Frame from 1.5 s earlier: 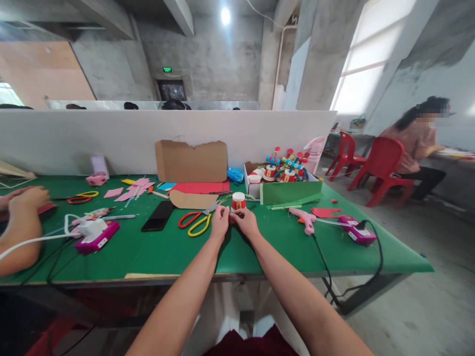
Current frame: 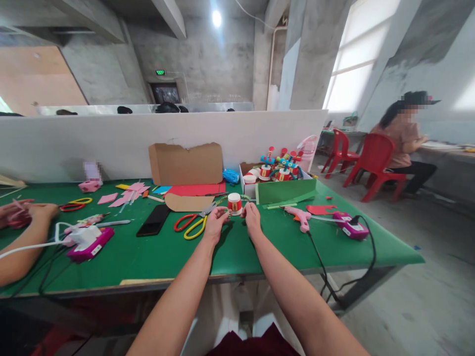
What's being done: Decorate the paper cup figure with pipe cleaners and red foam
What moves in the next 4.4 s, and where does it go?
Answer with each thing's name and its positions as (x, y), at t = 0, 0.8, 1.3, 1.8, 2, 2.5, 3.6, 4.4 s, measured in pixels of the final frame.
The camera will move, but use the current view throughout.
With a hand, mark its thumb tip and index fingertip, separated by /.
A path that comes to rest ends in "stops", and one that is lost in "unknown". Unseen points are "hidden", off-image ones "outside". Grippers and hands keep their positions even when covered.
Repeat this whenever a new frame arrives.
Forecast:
pink hot glue gun: (301, 216) (301, 216) (301, 216) (301, 216) (301, 216) (304, 212) (248, 206) (248, 208)
right hand: (247, 202)/(244, 211) (234, 210)/(230, 207) (234, 211)/(229, 211) (262, 213)/(258, 210) (292, 215)/(291, 213) (303, 217)/(303, 218) (247, 213)/(247, 212) (247, 215)/(246, 212)

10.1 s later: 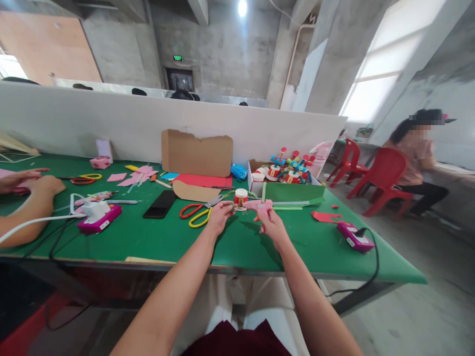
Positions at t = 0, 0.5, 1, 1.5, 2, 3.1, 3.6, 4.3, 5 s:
pink hot glue gun: (260, 206) (293, 214) (295, 221) stops
left hand: (234, 206)/(231, 203) (234, 205)/(231, 203) (235, 203)/(231, 201) (244, 199)/(241, 196) (239, 218)/(240, 206) (237, 220)/(240, 209) (236, 220)/(239, 212) stops
right hand: (258, 211)/(257, 212) (290, 221)/(294, 226) (247, 196)/(244, 202) (244, 195)/(241, 198) (242, 209)/(245, 208) stops

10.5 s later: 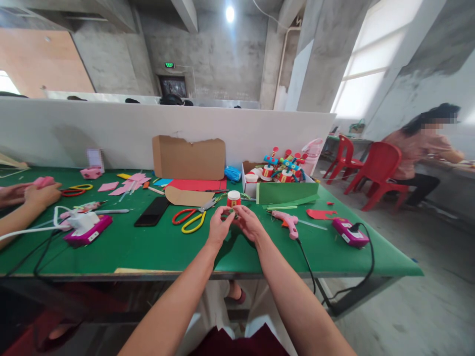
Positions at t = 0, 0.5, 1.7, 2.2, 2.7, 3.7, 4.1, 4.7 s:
green and gold twisted pipe cleaner: (230, 212) (230, 211) (227, 211) (228, 211) (224, 211) (232, 209) (234, 207) (248, 202)
left hand: (234, 212)/(232, 210) (228, 208)/(227, 208) (226, 208)/(224, 209) (225, 207)/(222, 209) (222, 206)/(219, 208) (226, 206)/(225, 211) (226, 207)/(225, 211) (241, 247)/(245, 234)
right hand: (237, 206)/(235, 208) (237, 205)/(235, 210) (250, 196)/(252, 213) (243, 200)/(235, 209) (234, 209)/(233, 210) (234, 210)/(235, 207) (237, 207)/(239, 204) (249, 203)/(252, 201)

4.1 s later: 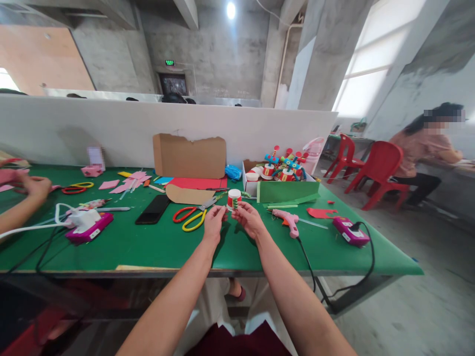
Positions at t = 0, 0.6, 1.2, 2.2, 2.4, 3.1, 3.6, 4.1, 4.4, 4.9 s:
green and gold twisted pipe cleaner: (235, 206) (248, 200) (259, 201) (248, 200) (248, 201) (248, 199) (247, 200) (238, 206) stops
left hand: (226, 205)/(225, 209) (241, 246)/(245, 232) (250, 254)/(255, 233) (243, 305)/(256, 266) (233, 289)/(247, 279) (240, 312)/(256, 275) (233, 233)/(238, 215) (226, 224)/(231, 209) (223, 235)/(230, 209) (232, 228)/(229, 210)
right hand: (237, 205)/(239, 203) (249, 201)/(252, 200) (260, 199)/(262, 198) (248, 201)/(251, 200) (247, 201)/(251, 200) (250, 201)/(253, 200) (248, 201)/(251, 200) (238, 206)/(240, 204) stops

